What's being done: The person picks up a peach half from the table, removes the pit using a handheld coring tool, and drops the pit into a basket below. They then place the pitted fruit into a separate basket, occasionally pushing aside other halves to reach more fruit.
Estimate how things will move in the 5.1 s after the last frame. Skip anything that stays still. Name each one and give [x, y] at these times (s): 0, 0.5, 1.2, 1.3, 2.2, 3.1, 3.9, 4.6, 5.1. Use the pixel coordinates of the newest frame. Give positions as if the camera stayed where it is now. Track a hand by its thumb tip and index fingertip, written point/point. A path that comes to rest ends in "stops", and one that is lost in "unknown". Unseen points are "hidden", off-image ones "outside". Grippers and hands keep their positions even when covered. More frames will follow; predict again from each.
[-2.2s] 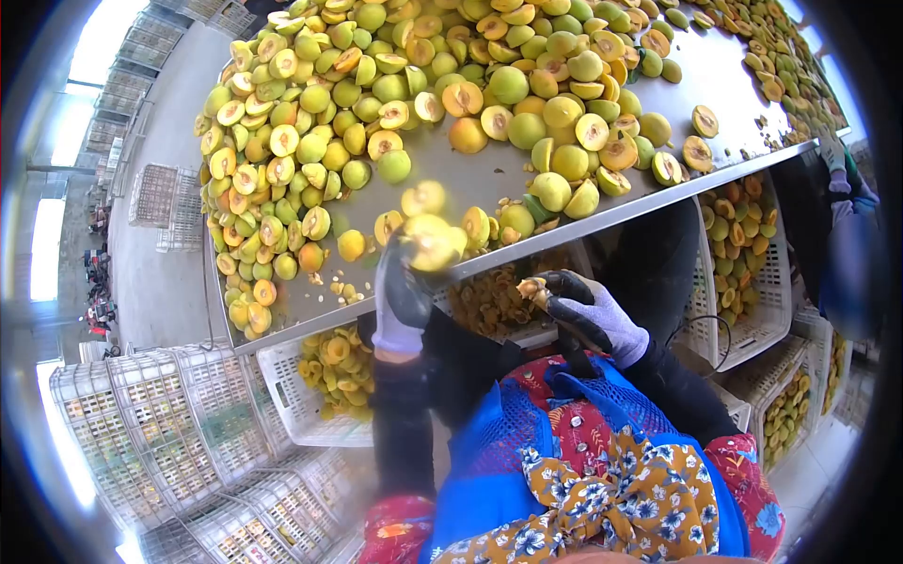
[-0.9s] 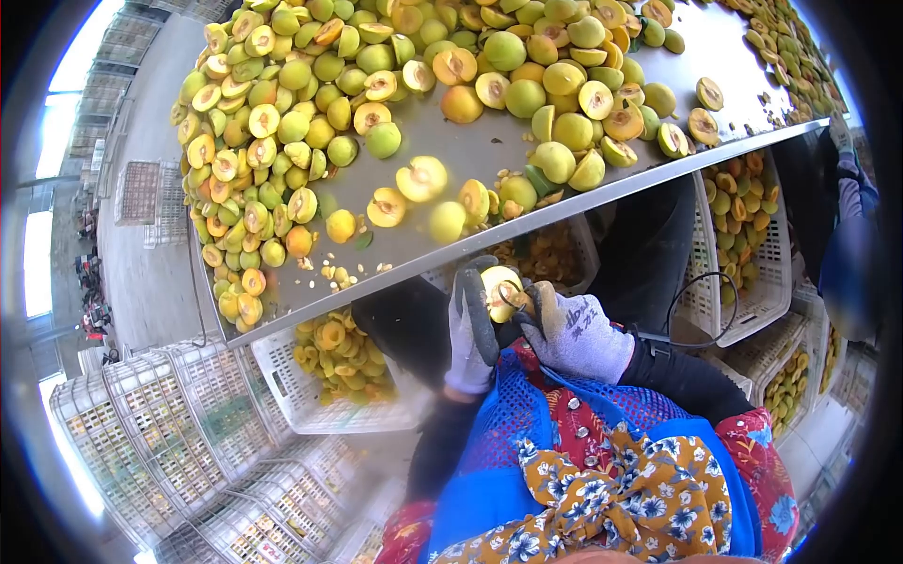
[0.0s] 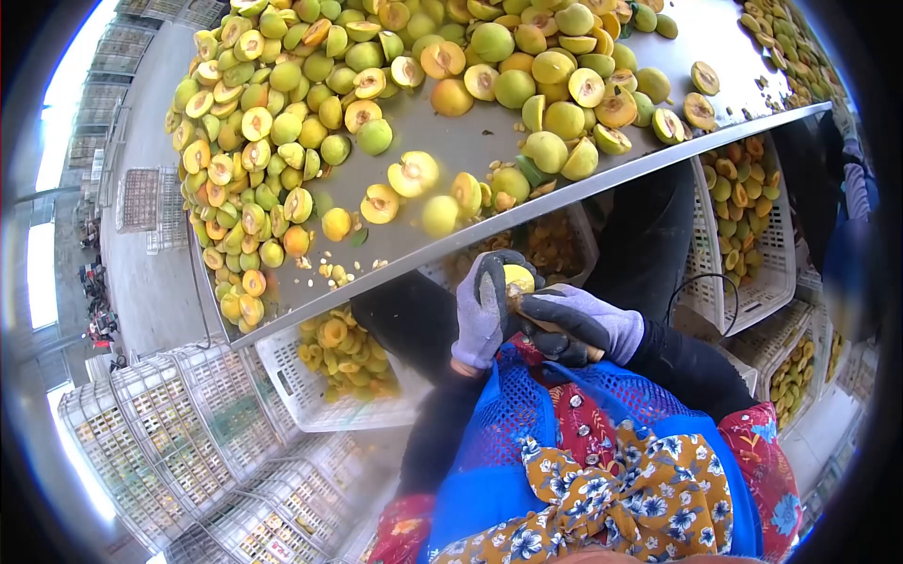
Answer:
wooden-handled coring tool: [531, 310] [539, 313] [543, 277] [538, 277] [547, 263] [514, 287] [530, 302] [536, 299] [514, 282]
yellow peach half: [514, 283] [519, 283] [432, 308] [419, 316] hidden hidden hidden hidden hidden
yellow-green peach half: [440, 214] [440, 214] [440, 214] [440, 214] [442, 210] [490, 275] [506, 277] hidden hidden
yellow peach half: [380, 203] [380, 203] [380, 203] [380, 203] [380, 203] [380, 203] [380, 203] [380, 203] [444, 250]
left hand: [497, 261]/[519, 261] [514, 268]/[531, 261] [423, 304]/[436, 288] [381, 309]/[416, 293] [442, 201]/[431, 187] [466, 263]/[478, 240] [477, 264]/[508, 252] [342, 269]/[317, 267] [418, 233]/[436, 224]
right hand: [526, 300]/[524, 326] [543, 292]/[526, 320] [543, 278]/[543, 299] [536, 285]/[537, 299] [550, 284]/[556, 272] [514, 308]/[531, 294] [527, 280]/[527, 312] [533, 282]/[518, 286] [517, 308]/[526, 283]

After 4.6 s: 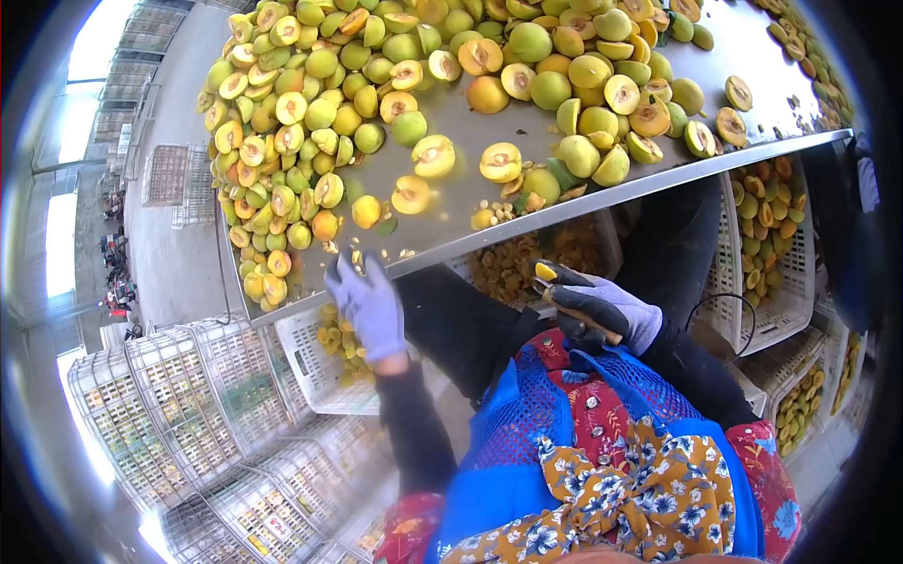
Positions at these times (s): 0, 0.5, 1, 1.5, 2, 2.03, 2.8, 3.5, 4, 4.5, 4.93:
wooden-handled coring tool: [559, 302] [538, 283] [536, 289] [556, 302] [595, 316] [594, 309] [564, 250] [554, 280] [566, 304] [571, 309] [561, 313]
yellow peach half: [411, 195] [472, 245] [518, 270] [541, 268] [484, 269] [464, 278] hidden hidden hidden hidden hidden
pale yellow peach half: [433, 155] [433, 155] [433, 155] [433, 155] [433, 155] [433, 155] [480, 183] [546, 252] [560, 266] [567, 269] hidden
left hand: [369, 256]/[345, 252] [448, 227]/[466, 220] [504, 258]/[511, 249] [522, 255]/[538, 255] [504, 280]/[478, 251] [478, 289]/[446, 262] [480, 182]/[469, 164] [517, 243]/[520, 229] [539, 252]/[534, 246] [553, 264]/[549, 243] [365, 293]/[339, 294]
right hand: [557, 284]/[541, 287] [539, 309]/[550, 285] [529, 317]/[540, 301] [552, 280]/[544, 317] [592, 284]/[570, 326] [590, 279]/[573, 321] [565, 268]/[575, 255] [548, 296]/[547, 297] [569, 288]/[564, 326] [576, 284]/[575, 325] [557, 293]/[548, 325]

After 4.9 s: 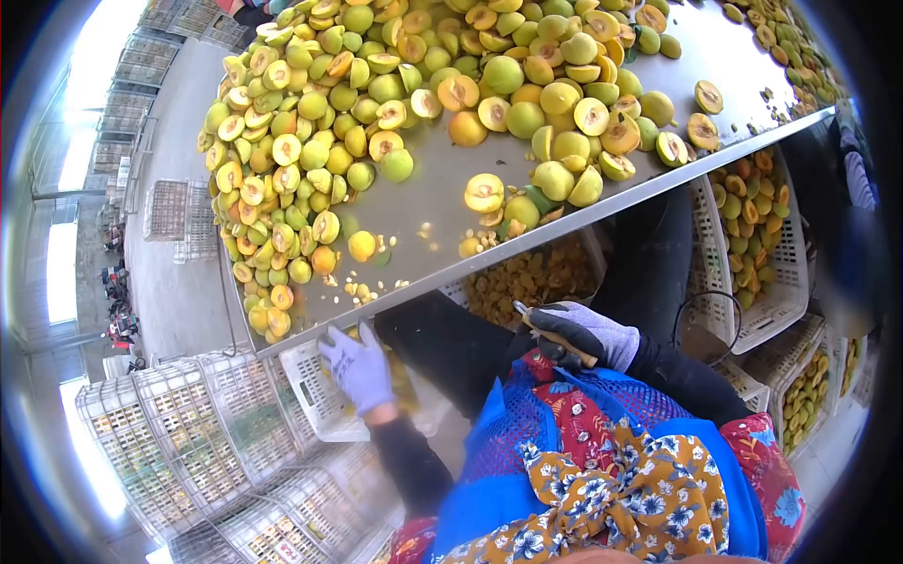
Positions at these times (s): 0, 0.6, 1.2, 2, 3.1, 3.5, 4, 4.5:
wooden-handled coring tool: [543, 329] [542, 273] [523, 305] [541, 313] [513, 291] [526, 329] [543, 320] [547, 307]
yellow peach half: [484, 192] [486, 232] [507, 284] [462, 304] hidden hidden hidden hidden
small orange-yellow peach half: [363, 245] [363, 245] [363, 245] [363, 245] [488, 282] [509, 296] [403, 324] hidden
left hand: [364, 322]/[339, 324] [489, 224]/[481, 210] [488, 277]/[498, 265] [480, 313]/[437, 282] [520, 291]/[490, 258] [484, 279]/[510, 276] [387, 315]/[373, 310] [415, 156]/[378, 154]
right hand: [537, 310]/[533, 341] [543, 292]/[553, 281] [518, 321]/[526, 323] [546, 294]/[533, 335] [512, 315]/[527, 297] [529, 307]/[534, 349] [539, 302]/[536, 339] [547, 319]/[546, 297]

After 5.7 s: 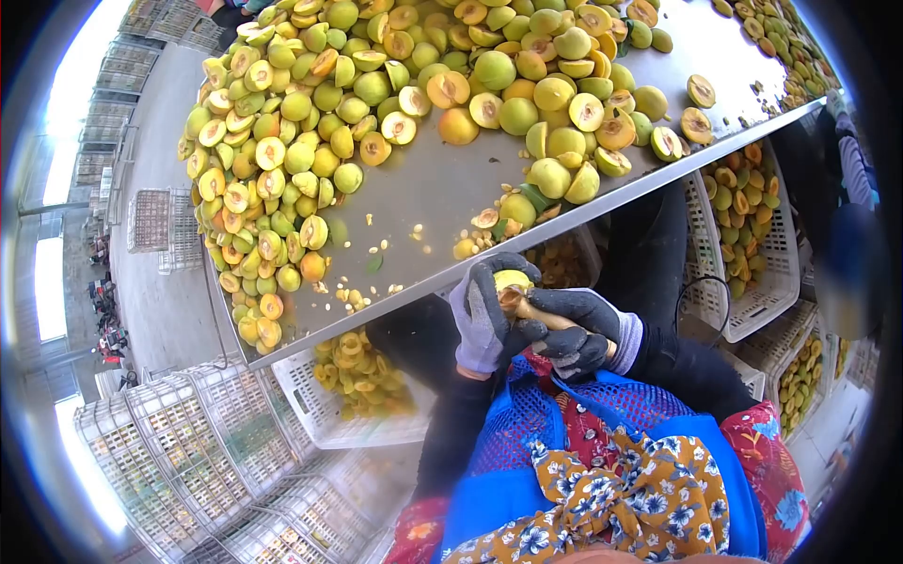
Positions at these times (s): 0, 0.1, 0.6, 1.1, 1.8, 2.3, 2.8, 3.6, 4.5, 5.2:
wooden-handled coring tool: [536, 313] [538, 315] [536, 359] [518, 287] [613, 163] [605, 77] [541, 100] [546, 265] [534, 311] [556, 321]
green peach half: [511, 285] [514, 288] [537, 295] [475, 291] hidden hidden hidden hidden hidden hidden
yellow peach half: hidden hidden hidden hidden hidden hidden [380, 206] [508, 276] [511, 291] [523, 281]
left hand: [530, 293]/[518, 265] [550, 309]/[525, 270] [520, 266]/[536, 262] [476, 291]/[474, 267] [314, 331]/[285, 319] [461, 87]/[440, 67] [383, 200]/[364, 187] [516, 280]/[501, 254] [488, 290]/[496, 276] [485, 275]/[503, 262]
right hand: [535, 291]/[541, 327] [538, 293]/[544, 326] [536, 322]/[527, 375] [504, 317]/[510, 288] [609, 181]/[608, 154] [600, 87]/[599, 63] [535, 122]/[533, 90] [532, 287]/[538, 265] [531, 338]/[536, 320] [565, 298]/[562, 341]

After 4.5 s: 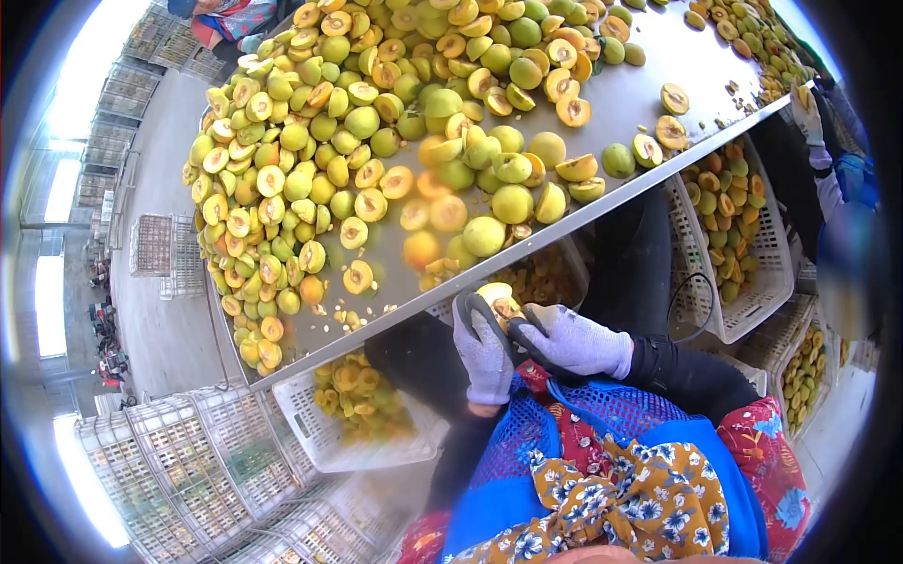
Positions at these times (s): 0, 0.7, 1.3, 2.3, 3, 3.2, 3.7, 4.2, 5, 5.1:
wooden-handled coring tool: [518, 319] [537, 324] [529, 328] [518, 322] [551, 317] [532, 312] [516, 308] [511, 320] [543, 320] [547, 322]
orange-blushed peach half: [420, 250] [420, 250] [418, 244] [500, 314] [427, 354] hidden hidden hidden hidden hidden
yellow peach half: [357, 276] [357, 276] [357, 276] [357, 276] [357, 276] [357, 276] [423, 282] [494, 306] [521, 293] [524, 297]
left hand: [473, 301]/[481, 289] [469, 286]/[488, 276] [428, 243]/[394, 243] [481, 296]/[495, 289] [425, 351]/[396, 341] [343, 354]/[324, 357] [424, 278]/[416, 259] [480, 298]/[489, 293] [501, 288]/[510, 278] [501, 292]/[518, 278]
right hand: [515, 344]/[521, 328] [544, 303]/[543, 343] [522, 330]/[525, 342] [521, 343]/[535, 329] [548, 304]/[549, 337] [532, 322]/[529, 301] [521, 328]/[530, 310] [513, 343]/[525, 331] [542, 305]/[546, 341] [545, 301]/[553, 336]

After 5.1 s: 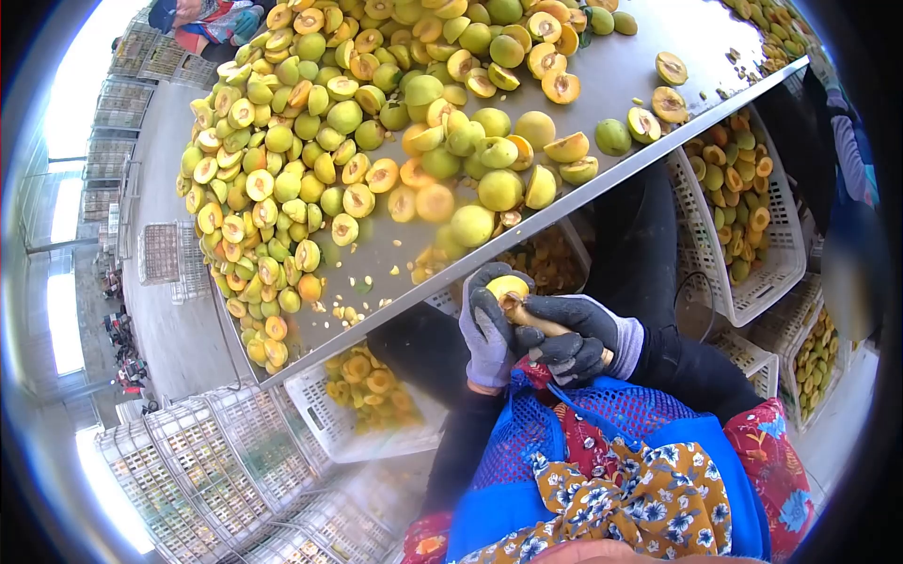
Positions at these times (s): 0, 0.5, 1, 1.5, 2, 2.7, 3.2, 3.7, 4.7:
wooden-handled coring tool: [532, 319] [526, 319] [525, 307] [500, 296] [500, 320] [525, 328] [536, 308] [526, 294] [487, 303]
yellow peach half: [506, 293] [378, 364] hidden hidden hidden hidden hidden hidden hidden
yellow-green peach half: [344, 230] [344, 230] [350, 227] [463, 288] [481, 296] [502, 302] [400, 347] hidden hidden
orange-fleshed peach half: [404, 203] [404, 203] [404, 203] [404, 203] [404, 203] [404, 203] [404, 203] [404, 195] [468, 282]
left hand: [483, 288]/[503, 270] [379, 357]/[361, 355] [352, 220]/[334, 223] [452, 280]/[464, 265] [456, 289]/[471, 274] [479, 287]/[511, 287] [400, 351]/[371, 338] [408, 198]/[386, 188] [441, 281]/[460, 258]
right hand: [530, 296]/[537, 334] [520, 307]/[522, 337] [528, 321]/[524, 287] [501, 317]/[519, 298] [497, 321]/[505, 347] [523, 306]/[529, 341] [531, 286]/[532, 329] [526, 306]/[537, 297] [485, 307]/[494, 335]

